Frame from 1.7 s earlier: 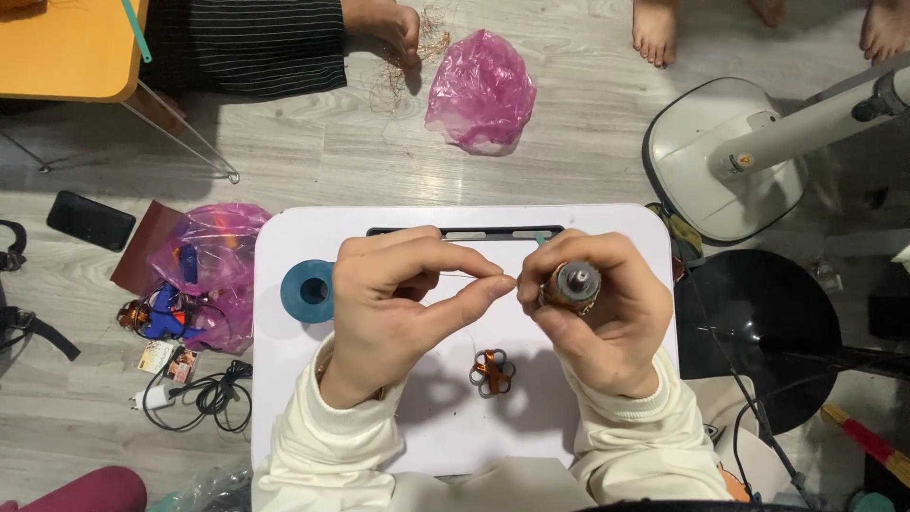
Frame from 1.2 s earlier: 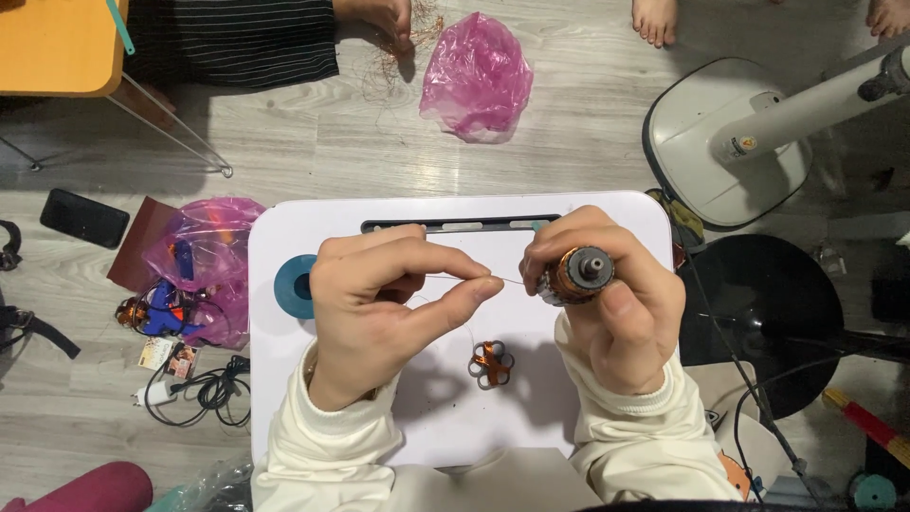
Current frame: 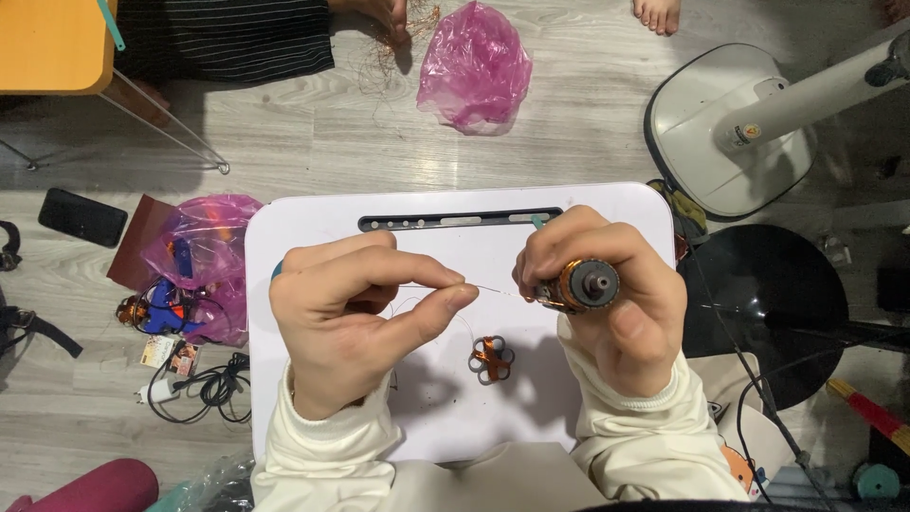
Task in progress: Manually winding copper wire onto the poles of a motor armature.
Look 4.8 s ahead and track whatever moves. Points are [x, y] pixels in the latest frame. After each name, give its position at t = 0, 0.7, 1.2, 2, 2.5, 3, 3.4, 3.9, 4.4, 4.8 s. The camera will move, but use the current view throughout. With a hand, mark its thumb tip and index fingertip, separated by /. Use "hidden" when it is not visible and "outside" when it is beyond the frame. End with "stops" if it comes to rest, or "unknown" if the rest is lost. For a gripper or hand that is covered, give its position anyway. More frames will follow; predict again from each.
motor armature: [583, 284] [589, 301] [594, 306] [594, 314] [592, 316] [598, 307] [583, 298] [571, 307] stops
thin copper wire strand: [472, 287] [499, 302] [513, 298] [518, 305] [520, 307] [526, 314] [481, 309] [427, 303] [374, 297] [374, 301]
left hand: [468, 302]/[446, 284] [490, 312]/[472, 294] [500, 315]/[483, 294] [503, 321]/[490, 300] [503, 323]/[490, 302] [516, 328]/[502, 302] [547, 324]/[544, 320] [539, 330]/[523, 331] [533, 358]/[521, 347] [535, 351]/[520, 346]
right hand: [610, 303]/[555, 269] [612, 320]/[554, 302] [605, 331]/[555, 317] [603, 348]/[556, 331] [598, 349]/[556, 335] [596, 345]/[553, 327] [573, 337]/[542, 309] [560, 344]/[527, 311] [553, 344]/[526, 308] [559, 342]/[529, 304]

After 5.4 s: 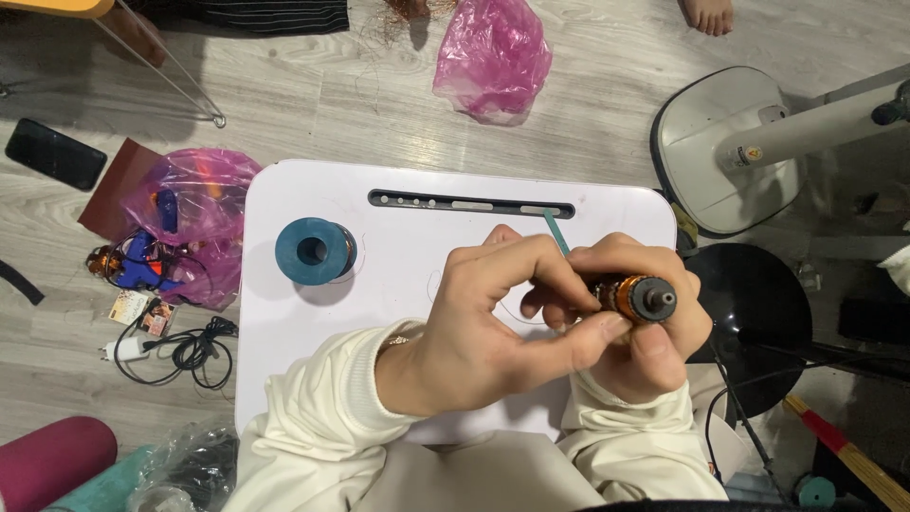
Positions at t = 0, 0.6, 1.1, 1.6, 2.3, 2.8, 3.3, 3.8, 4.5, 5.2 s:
motor armature: [634, 297] [636, 290] [629, 301] [622, 295] [637, 295] [641, 293] [643, 294] [644, 307] [603, 271] [605, 275]
thin copper wire strand: [512, 313] [531, 310] [527, 322] [524, 316] hidden hidden hidden [430, 278] hidden hidden
left hand: [607, 334]/[577, 319] [616, 325]/[624, 272] [601, 332]/[614, 279] [596, 327]/[608, 281] [592, 325]/[597, 309] [599, 316]/[602, 298] [615, 305]/[608, 296] [622, 334]/[614, 328] [563, 305]/[569, 285] [585, 307]/[582, 304]
right hand: [636, 321]/[581, 263] [649, 320]/[608, 201] [629, 333]/[596, 231] [625, 321]/[597, 217] [650, 321]/[604, 209] [643, 321]/[632, 198] [646, 320]/[642, 209] [643, 330]/[664, 221] [592, 297]/[603, 190] [591, 306]/[597, 189]

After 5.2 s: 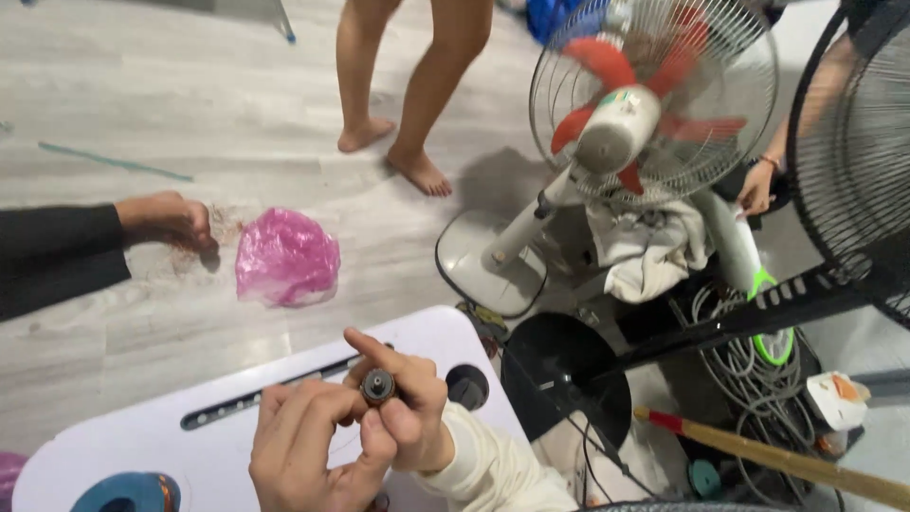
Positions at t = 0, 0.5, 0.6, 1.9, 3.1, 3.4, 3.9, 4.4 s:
motor armature: [377, 387] [418, 367] [412, 367] [417, 374] [422, 392] [421, 389] [407, 382] [407, 360]
thin copper wire strand: hidden hidden hidden [224, 434] [250, 433] [254, 435] hidden hidden
left hand: [376, 417]/[371, 416] [379, 410]/[365, 402] [378, 414]/[361, 396] [377, 392]/[368, 398] [384, 428]/[376, 424] [387, 425]/[386, 429] [374, 431]/[364, 374] [373, 398]/[363, 394]
right hand: [379, 414]/[346, 333] [424, 386]/[390, 320] [423, 380]/[393, 315] [426, 393]/[400, 326] [428, 407]/[415, 339] [434, 407]/[417, 340] [419, 402]/[392, 323] [414, 377]/[385, 314]

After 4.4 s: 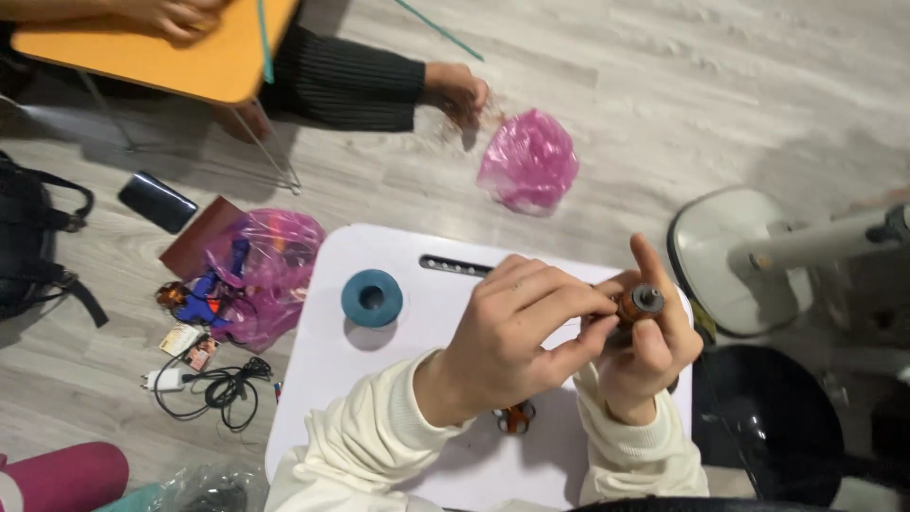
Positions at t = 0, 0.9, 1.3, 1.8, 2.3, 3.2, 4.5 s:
motor armature: [637, 303] [647, 305] [643, 321] [640, 330] [634, 329] [642, 333] [624, 329]
thin copper wire strand: hidden [464, 298] [477, 269] [474, 274] [466, 283] hidden [491, 273]
left hand: [606, 321]/[606, 313] [623, 327]/[628, 313] [622, 327]/[608, 315] [617, 323]/[600, 321] [608, 337]/[594, 328] [611, 340]/[595, 318] [619, 351]/[636, 307]
right hand: [638, 323]/[635, 245] [650, 323]/[661, 238] [640, 341]/[668, 255] [632, 350]/[667, 269] [627, 347]/[663, 272] [646, 354]/[660, 270] [636, 355]/[606, 264]

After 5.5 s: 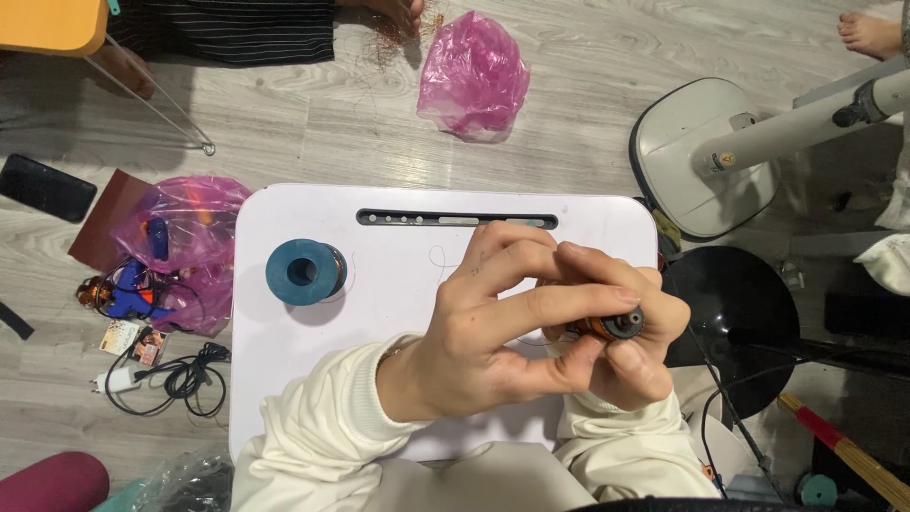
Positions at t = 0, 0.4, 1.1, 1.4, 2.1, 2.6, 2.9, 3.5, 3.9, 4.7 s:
motor armature: [611, 320] [612, 319] [614, 313] [618, 305] [615, 300] [607, 306] [608, 307] [613, 313] [607, 313] [539, 313]
thin copper wire strand: [441, 260] [440, 262] [430, 269] [430, 271] [428, 274] [418, 297] [417, 299] [414, 302] [410, 295] hidden
left hand: [609, 347]/[616, 304] [606, 343]/[619, 301] [599, 336]/[608, 293] [596, 323]/[587, 312] [590, 325]/[588, 318] [581, 336]/[576, 321] [578, 342]/[573, 327] [578, 346]/[578, 327] [578, 348]/[582, 332] [521, 341]/[530, 299]
right hand: [619, 351]/[569, 253] [622, 344]/[569, 250] [621, 342]/[581, 245] [620, 336]/[584, 241] [610, 327]/[579, 234] [606, 331]/[575, 235] [603, 337]/[577, 235] [604, 338]/[566, 258] [600, 337]/[559, 266] [529, 340]/[547, 210]

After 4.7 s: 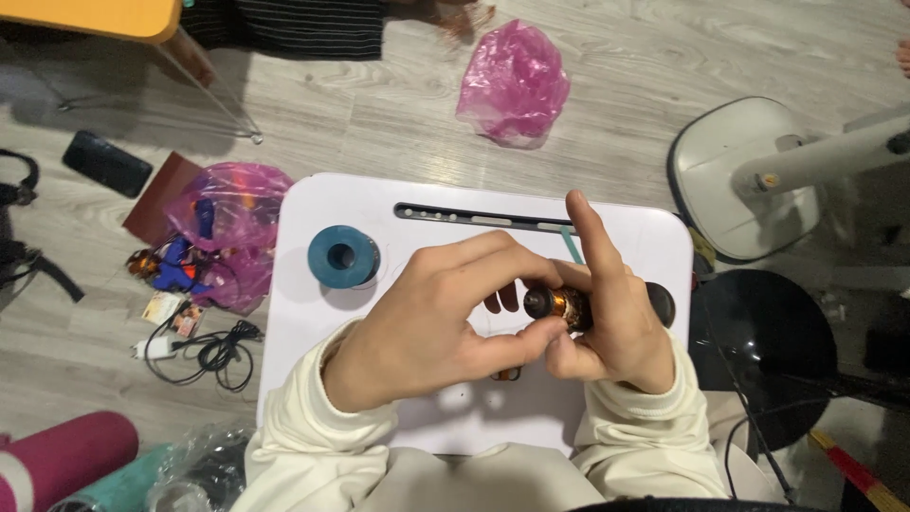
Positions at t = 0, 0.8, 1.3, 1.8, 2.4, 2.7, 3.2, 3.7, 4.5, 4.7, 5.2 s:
motor armature: [566, 306] [523, 286] [523, 264] [535, 279] [555, 311] [555, 315] [558, 321] [555, 327] [552, 360] [553, 362] [542, 365]
left hand: [546, 330]/[557, 289] [488, 297]/[504, 280] [480, 273]/[492, 266] [488, 293]/[497, 284] [502, 323]/[512, 314] [504, 341]/[510, 319] [509, 352]/[517, 325] [517, 370]/[521, 337] [510, 375]/[518, 343] [512, 380]/[519, 347] [508, 387]/[510, 361]
right hand: [555, 335]/[578, 204] [500, 307]/[472, 211] [477, 329]/[489, 311] [502, 313]/[514, 310] [519, 328]/[528, 336] [516, 335]/[536, 337] [510, 344]/[536, 338] [522, 347]/[548, 302] [527, 374]/[530, 339] [530, 379]/[533, 340] [536, 382]/[555, 368]

